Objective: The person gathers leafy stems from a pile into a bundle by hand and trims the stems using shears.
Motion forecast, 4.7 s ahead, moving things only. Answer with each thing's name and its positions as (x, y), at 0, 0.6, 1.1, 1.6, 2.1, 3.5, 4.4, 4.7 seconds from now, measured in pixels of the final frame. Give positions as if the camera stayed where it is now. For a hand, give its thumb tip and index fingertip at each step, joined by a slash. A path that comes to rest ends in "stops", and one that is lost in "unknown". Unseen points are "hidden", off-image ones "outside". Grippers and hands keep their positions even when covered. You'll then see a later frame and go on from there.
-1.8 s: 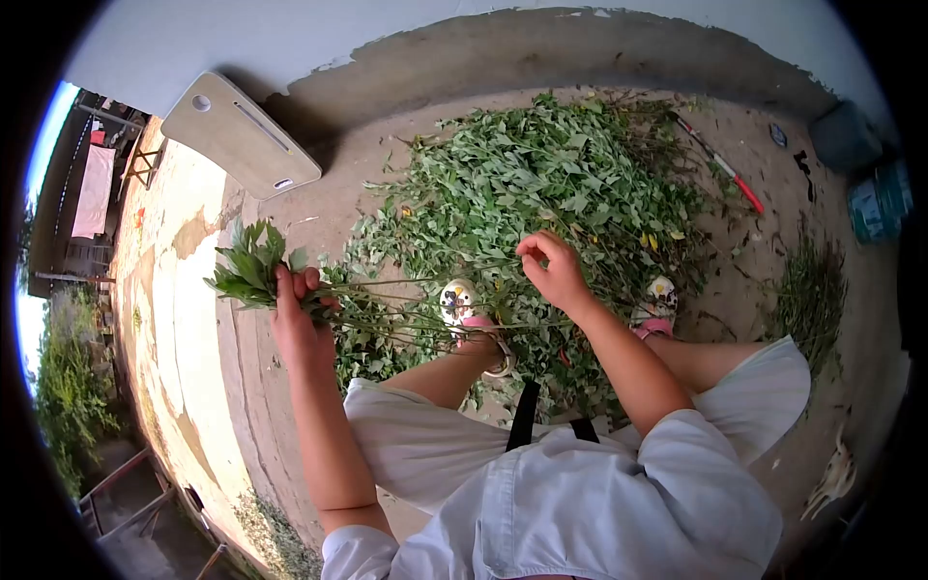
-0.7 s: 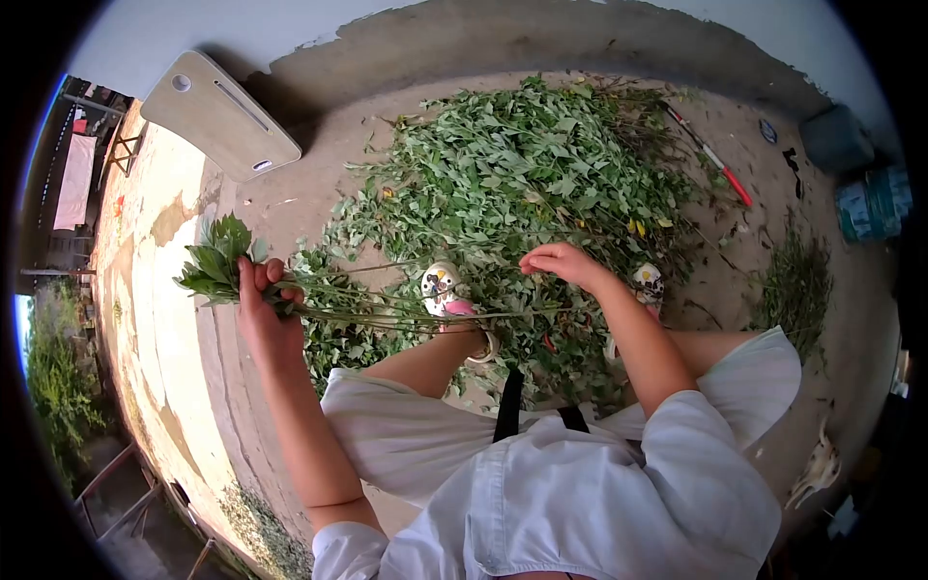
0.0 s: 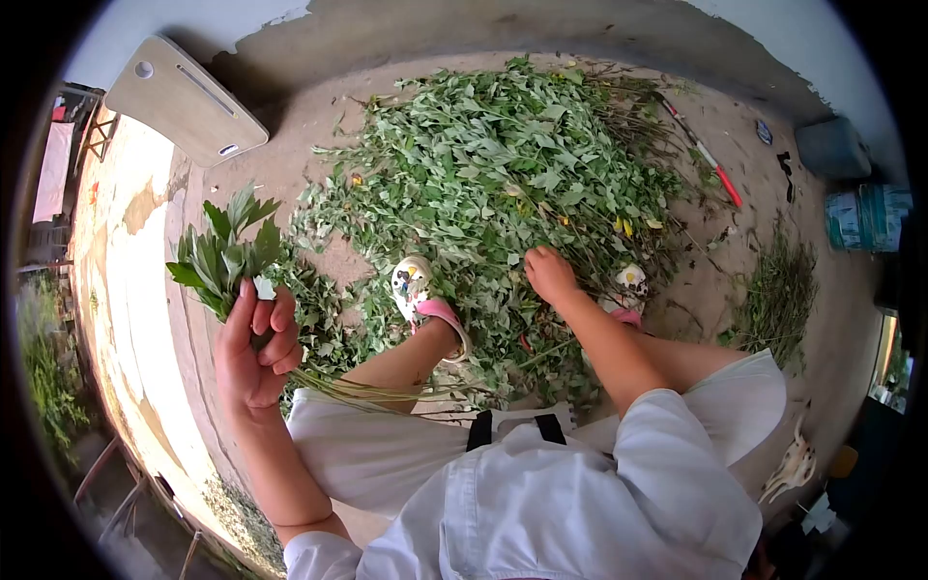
bundle of leafy stems: (239, 287) (261, 259) (267, 251) (202, 283) (255, 266) (213, 295) (256, 250) (261, 246)
leafy stem: hidden (384, 182) (340, 144) (353, 275) hidden hidden hidden hidden
left hand: (238, 280)/(253, 327) (285, 238)/(296, 245) (304, 250)/(324, 251) (201, 266)/(232, 229) (253, 263)/(292, 259) (222, 274)/(247, 315) (263, 242)/(284, 302) (277, 230)/(310, 252)
right hand: (527, 270)/(529, 254) (484, 242)/(475, 231) (467, 267)/(458, 248) (523, 281)/(507, 258) (351, 305)/(346, 267) (536, 253)/(532, 248) (500, 220)/(502, 209) (453, 215)/(452, 208)

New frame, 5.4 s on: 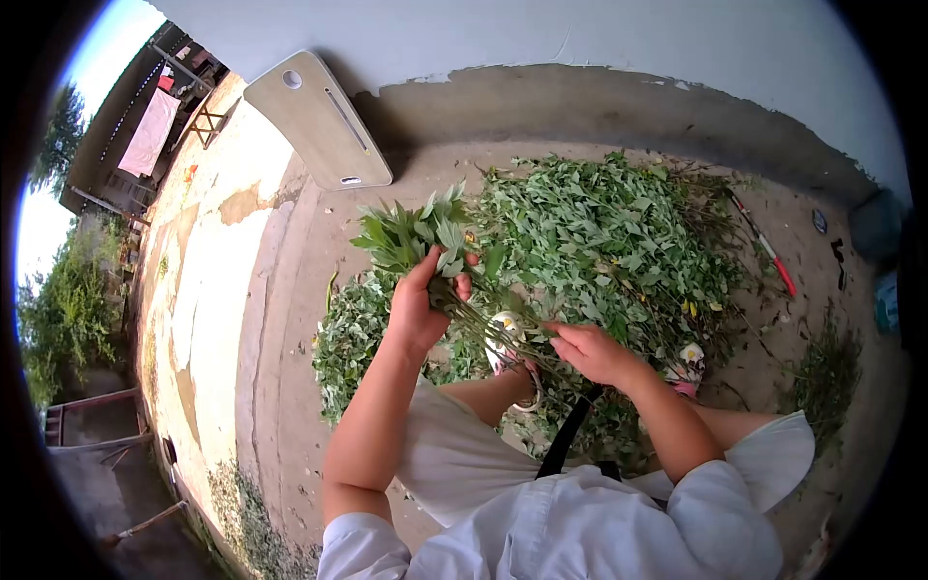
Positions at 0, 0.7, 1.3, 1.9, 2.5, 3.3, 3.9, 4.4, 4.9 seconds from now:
bundle of leafy stems: (420, 254) (464, 257) (436, 254) (448, 242) (467, 244) (482, 234) (485, 225) (479, 233) (458, 255)
leafy stem: hidden hidden hidden hidden hidden (649, 241) (613, 211) (532, 242) hidden
left hand: (434, 247)/(453, 242) (498, 269)/(500, 266) (450, 246)/(458, 266) (460, 239)/(469, 263) (483, 242)/(489, 267) (496, 237)/(500, 265) (517, 233)/(519, 239) (509, 248)/(518, 243) (486, 262)/(497, 268)
right hand: (556, 344)/(544, 321) (508, 304)/(506, 285) (617, 338)/(623, 314) (667, 277)/(671, 258) (689, 289)/(697, 291) (666, 268)/(666, 266) (637, 237)/(626, 246) (552, 267)/(538, 255) (518, 296)/(516, 281)

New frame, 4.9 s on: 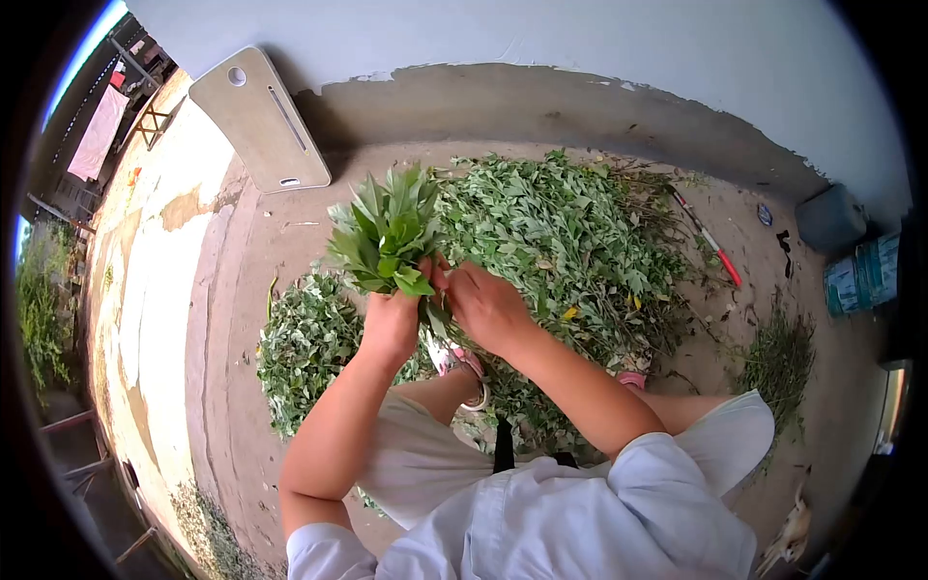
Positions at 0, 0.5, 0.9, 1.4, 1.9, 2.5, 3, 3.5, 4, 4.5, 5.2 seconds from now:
bundle of leafy stems: (397, 255) (360, 250) (356, 246) (379, 228) (379, 228) (372, 239) (400, 228) (419, 242) (380, 241) (377, 244) (320, 258)
leafy stem: hidden hidden hidden (595, 205) (528, 271) (629, 209) (480, 257) hidden hidden hidden hidden
left hand: (426, 261)/(437, 267) (387, 249)/(394, 263) (364, 247)/(375, 294) (391, 228)/(400, 255) (414, 220)/(415, 222) (402, 246)/(406, 232) (443, 242)/(446, 231) (454, 261)/(466, 265) (407, 247)/(412, 267) (405, 243)/(419, 250) (318, 245)/(332, 269)
right hand: (460, 296)/(457, 281) (599, 267)/(569, 265) (598, 298)/(607, 286) (626, 248)/(617, 251) (582, 315)/(580, 303) (638, 262)/(633, 278) (515, 308)/(516, 300) (470, 308)/(449, 257) (514, 346)/(515, 319) (471, 317)/(476, 319) (571, 293)/(569, 304)

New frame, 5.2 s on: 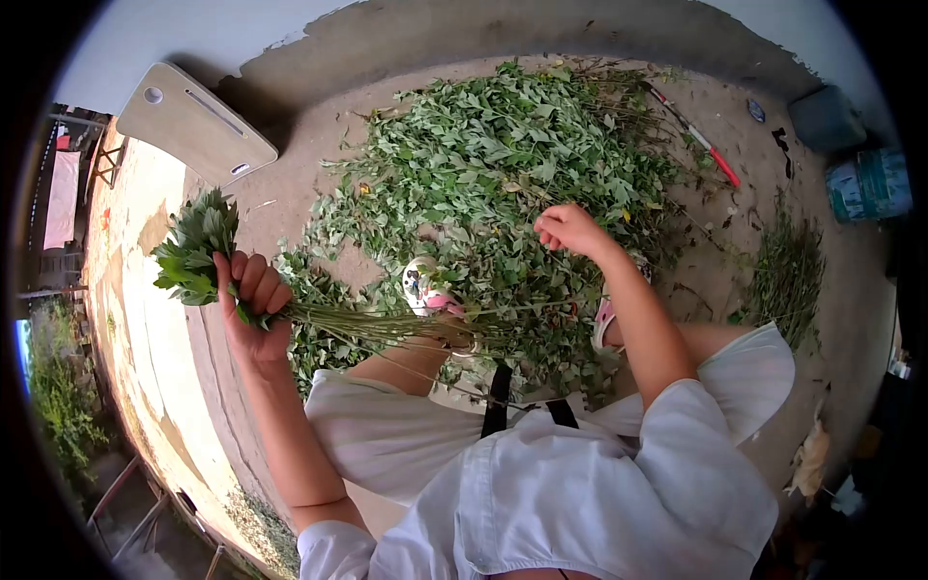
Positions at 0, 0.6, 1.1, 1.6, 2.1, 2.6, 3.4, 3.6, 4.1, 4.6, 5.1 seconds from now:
bundle of leafy stems: (222, 270) (257, 233) (264, 217) (271, 210) (280, 202) (320, 180) (340, 171) (345, 165) (316, 179) (280, 207) (264, 208)
thin bare stem: hidden hidden hidden hidden (582, 237) (583, 235) (785, 214) hidden hidden hidden hidden
left hand: (217, 256)/(236, 277) (259, 236)/(278, 266) (268, 227)/(285, 253) unknown
right hand: (540, 218)/(540, 231) (508, 305)/(504, 305) (541, 132)/(538, 118) (526, 273)/(532, 264) (590, 256)/(595, 255) (603, 247)/(600, 245) (776, 203)/(766, 198) (784, 243)/(790, 254) (553, 252)/(558, 259) (498, 254)/(505, 260) (501, 186)/(502, 177)

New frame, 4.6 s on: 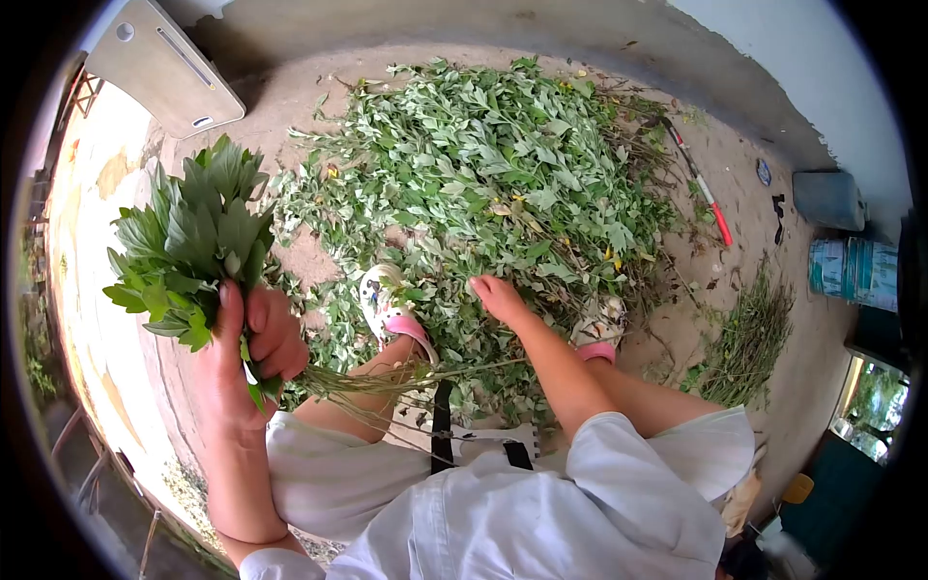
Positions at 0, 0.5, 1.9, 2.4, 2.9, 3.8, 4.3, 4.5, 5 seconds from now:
bundle of leafy stems: (209, 273) (188, 266) (235, 313) (152, 377) (187, 311) (194, 298) (205, 285) (205, 276) (201, 287)
left hand: (218, 279)/(252, 322) (195, 281)/(232, 325) (287, 346)/(298, 321) (185, 368)/(206, 398) (222, 318)/(245, 356) (233, 302)/(264, 336) (247, 292)/(274, 326) (242, 288)/(270, 322) (242, 301)/(272, 332)
right hand: (473, 283)/(479, 288) (492, 206)/(495, 195) (338, 365)/(310, 333) (530, 294)/(532, 282) (506, 267)/(501, 241) (554, 186)/(559, 174) (506, 215)/(512, 201) (510, 184)/(512, 192) (559, 207)/(551, 210)

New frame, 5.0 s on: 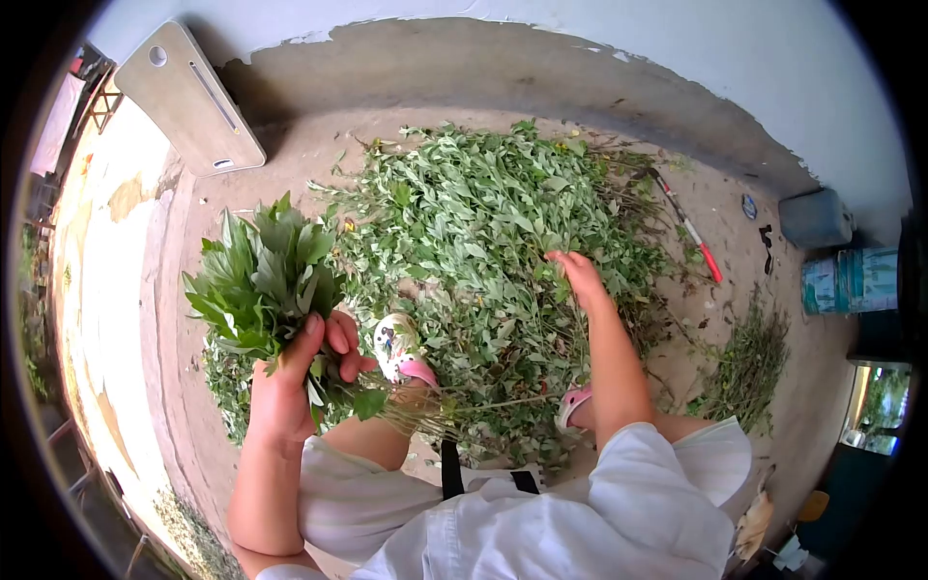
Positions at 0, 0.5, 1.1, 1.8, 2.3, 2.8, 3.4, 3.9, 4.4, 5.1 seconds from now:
bundle of leafy stems: (276, 302) (290, 291) (295, 296) (294, 288) (325, 328) (334, 340) (310, 327) (301, 322) (274, 317) (268, 312)
leafy stem: hidden hidden (497, 243) (486, 219) (420, 353) hidden hidden hidden hidden hidden
left hand: (314, 316)/(335, 344) (328, 311)/(348, 342) (338, 312)/(358, 334) (334, 298)/(358, 294) (375, 346)/(397, 354) (384, 358)/(385, 369) (346, 338)/(352, 362) (338, 335)/(346, 359) (306, 317)/(321, 310) (292, 304)/(304, 299)
right hand: (557, 258)/(551, 261) (537, 227)/(543, 226) (505, 265)/(512, 260) (515, 258)/(502, 269) (449, 381)/(432, 350) (434, 354)/(441, 344) (417, 394)/(406, 338) (407, 382)/(401, 335) (372, 401)/(366, 371) (395, 433)/(398, 423)

